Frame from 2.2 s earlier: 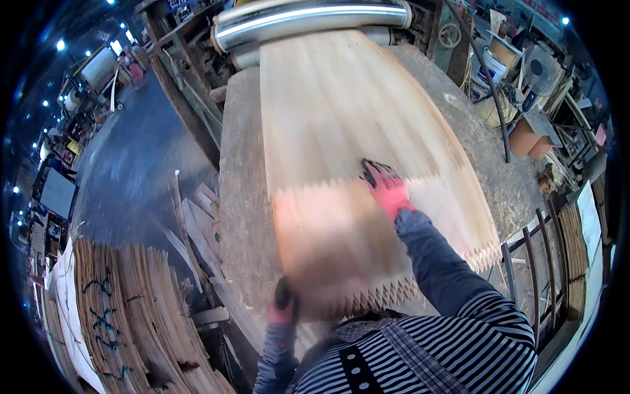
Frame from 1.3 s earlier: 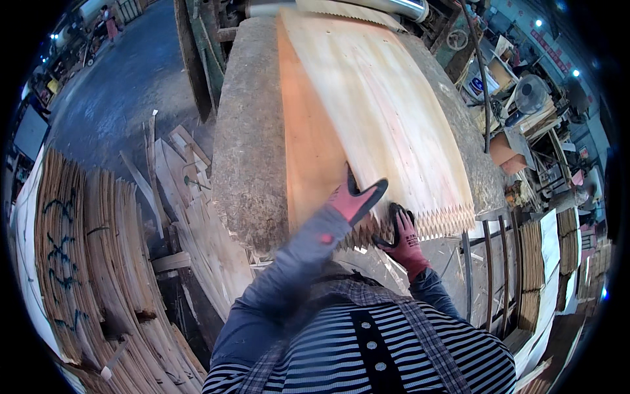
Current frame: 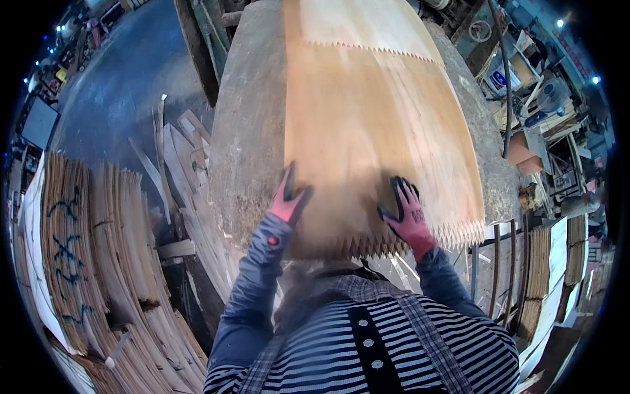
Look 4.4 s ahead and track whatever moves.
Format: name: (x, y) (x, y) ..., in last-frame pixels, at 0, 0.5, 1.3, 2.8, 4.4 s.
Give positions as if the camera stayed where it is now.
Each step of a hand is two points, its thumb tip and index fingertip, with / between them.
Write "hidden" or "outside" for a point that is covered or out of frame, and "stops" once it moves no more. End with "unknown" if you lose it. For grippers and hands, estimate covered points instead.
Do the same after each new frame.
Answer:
orange-tan veneer sheet: (374, 133) (384, 121) (380, 66) hidden hidden
pale orange-edged veneer sheet: hidden hidden (298, 131) (374, 88) hidden
cream knotted veneer sheet: hidden hidden hidden (353, 230) (367, 105)
left hand: (304, 189)/(291, 168) (320, 184)/(306, 156) (296, 195)/(295, 179) (298, 235)/(276, 217) (282, 232)/(280, 217)
right hand: (385, 215)/(397, 182) (375, 265)/(391, 229) (385, 211)/(390, 182) (389, 213)/(397, 188) (386, 237)/(395, 210)

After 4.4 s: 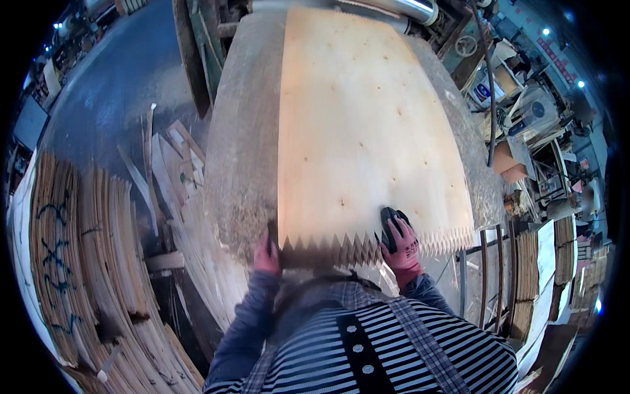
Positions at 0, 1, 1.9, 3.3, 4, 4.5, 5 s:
cream knotted veneer sheet: (364, 118) (376, 32) hidden hidden hidden hidden hidden
tan speckled veneer sheet: hidden (397, 123) (375, 93) (368, 19) hidden hidden hidden
pale whitish veneer sheet: hidden hidden (347, 232) (369, 144) (382, 90) (392, 43) (384, 43)
cream knotted veneer sheet: hidden hidden hidden hidden (350, 233) (350, 233) (388, 145)
left hand: (278, 243)/(275, 228) (318, 232)/(320, 222) (297, 245)/(279, 226) (295, 234)/(294, 214) (289, 231)/(272, 212) (271, 227)/(262, 217) (361, 221)/(364, 207)
right hand: (381, 245)/(389, 218) (370, 261)/(375, 223) (379, 212)/(385, 190) (353, 277)/(370, 244) (391, 213)/(397, 193) (352, 150)/(360, 127) (386, 268)/(403, 238)

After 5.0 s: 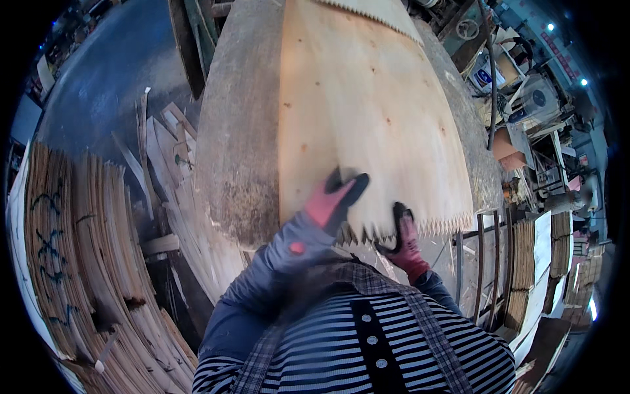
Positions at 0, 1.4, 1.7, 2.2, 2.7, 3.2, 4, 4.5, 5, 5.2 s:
cream knotted veneer sheet: (384, 118) (359, 12) hidden hidden hidden hidden hidden hidden hidden hidden
pale veneer sheet with many knots: (300, 138) (379, 107) (381, 123) (377, 83) (374, 32) (357, 12) hidden hidden hidden hidden
golden knotted veneer sheet: hidden hidden (306, 145) (306, 145) (306, 145) (379, 111) (373, 67) (369, 32) (349, 16) hidden
streaked beige veneer sheet: hidden hidden hidden hidden hidden (293, 135) (293, 135) (293, 135) (378, 126) (384, 139)
left hand: (355, 195)/(358, 181) (294, 203)/(292, 192) (367, 221)/(370, 209) (292, 223)/(272, 206) (284, 208)/(274, 199) (333, 202)/(336, 191) (276, 207)/(267, 196) (286, 207)/(276, 194) (348, 203)/(315, 167) (375, 236)/(349, 189)
right hand: (382, 248)/(399, 217) (361, 216)/(371, 182) (398, 254)/(407, 227) (393, 215)/(400, 188) (350, 122)/(357, 102) (375, 246)/(386, 213) (388, 192)/(395, 166) (349, 120)/(357, 101) (371, 252)/(384, 215) (406, 255)/(417, 232)

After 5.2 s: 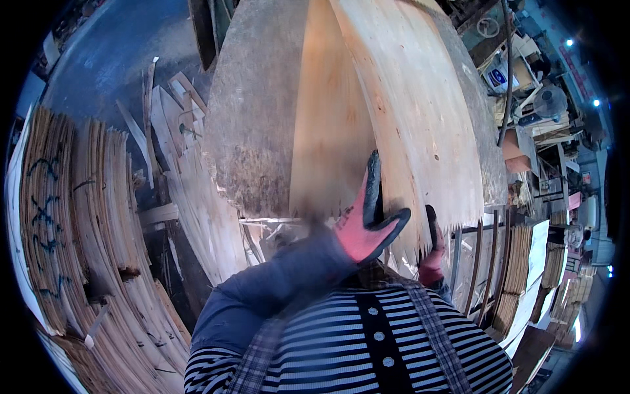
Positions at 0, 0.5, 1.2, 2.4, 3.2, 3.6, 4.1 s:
streaked beige veneer sheet: (418, 108) (400, 60) (382, 7) hidden hidden hidden hidden
tan veneer sheet with orange knots: (330, 123) (330, 123) (330, 123) (397, 39) (416, 29) hidden hidden
grayish knotted veneer sheet: hidden hidden hidden (393, 124) (393, 124) (383, 144) (392, 82)
left hand: (397, 209)/(376, 156) (307, 165)/(286, 144) (301, 148)/(300, 140) (299, 156)/(282, 142) (270, 236)/(273, 232) (319, 242)/(317, 234) (313, 218)/(311, 192)
right hand: (417, 237)/(430, 214) (402, 180)/(410, 154) (362, 149)/(376, 113) (392, 144)/(395, 118) (376, 164)/(394, 143) (365, 271)/(377, 239) (417, 235)/(427, 220)

